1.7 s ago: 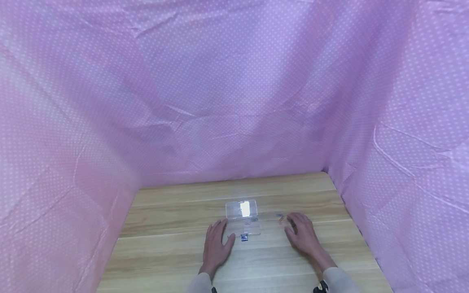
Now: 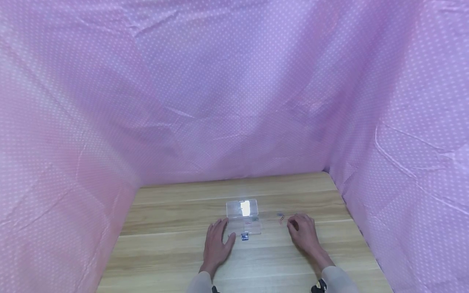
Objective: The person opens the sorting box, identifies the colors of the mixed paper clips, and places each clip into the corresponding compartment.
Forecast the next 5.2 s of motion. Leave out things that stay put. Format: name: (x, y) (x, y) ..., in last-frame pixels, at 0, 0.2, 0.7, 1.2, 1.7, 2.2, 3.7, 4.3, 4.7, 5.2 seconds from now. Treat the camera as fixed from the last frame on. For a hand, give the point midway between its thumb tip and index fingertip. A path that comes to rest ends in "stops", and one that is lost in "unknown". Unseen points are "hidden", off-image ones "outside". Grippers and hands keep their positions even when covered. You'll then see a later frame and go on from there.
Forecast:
pink paper clip: (288, 221) (287, 221) (282, 218) (277, 218) (269, 219) (259, 218) (247, 217) (246, 221) stops
right hand: (287, 225) (287, 224) (281, 223) (277, 222) (269, 223) (259, 224) (245, 221) (245, 218) (247, 218) (259, 219)

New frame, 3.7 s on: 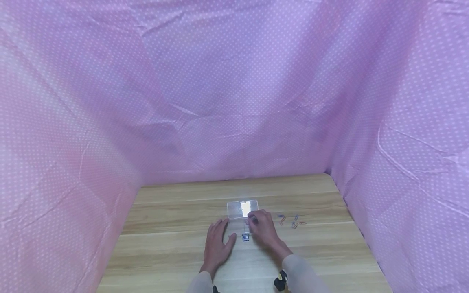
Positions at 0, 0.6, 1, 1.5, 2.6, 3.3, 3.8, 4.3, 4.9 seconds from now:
right hand: (246, 221) (246, 219) (248, 218) (260, 220) (281, 227) stops

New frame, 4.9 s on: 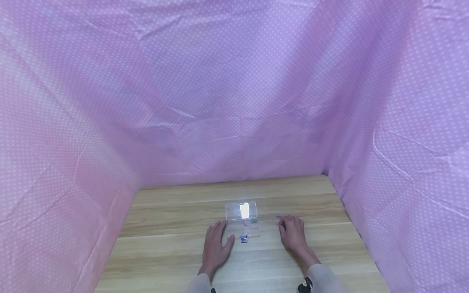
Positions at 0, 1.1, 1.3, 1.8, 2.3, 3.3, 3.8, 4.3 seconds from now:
pink paper clip: (279, 222) (274, 222) (270, 221) (259, 220) (249, 220) (247, 220) stops
right hand: (278, 228) (273, 225) (269, 225) (259, 225) (248, 225) (244, 224) (245, 222) (250, 220)

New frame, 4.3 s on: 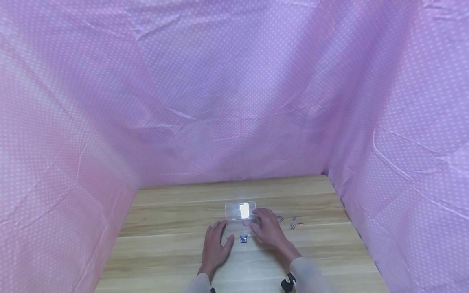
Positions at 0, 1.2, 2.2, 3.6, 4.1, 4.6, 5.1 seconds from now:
blue paper clip: (279, 216) (279, 216) (279, 216) (279, 216) (278, 216) (274, 214) (265, 220)
right hand: (249, 220) (275, 220) (276, 220) (279, 220) (278, 219) (273, 219) (265, 224)

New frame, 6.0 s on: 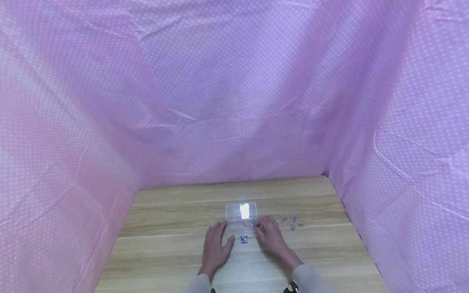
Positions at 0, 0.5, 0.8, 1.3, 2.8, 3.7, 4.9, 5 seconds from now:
right hand: (253, 231) (252, 230) (252, 228) (253, 226) (283, 225) (290, 228) stops

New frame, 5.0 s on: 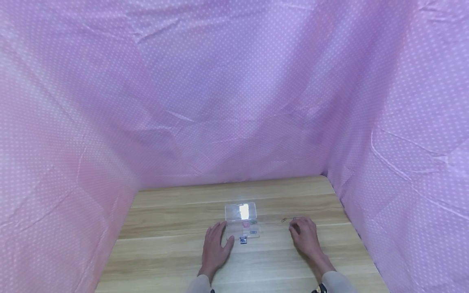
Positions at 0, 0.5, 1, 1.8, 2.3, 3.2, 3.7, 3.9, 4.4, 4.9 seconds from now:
light blue paper clip: (290, 225) (290, 225) (286, 223) (272, 226) (261, 228) (250, 229) (248, 230) (248, 230) stops
right hand: (290, 229) (289, 228) (286, 227) (271, 230) (260, 232) (250, 233) (248, 232) (248, 232) (249, 229) (254, 226)

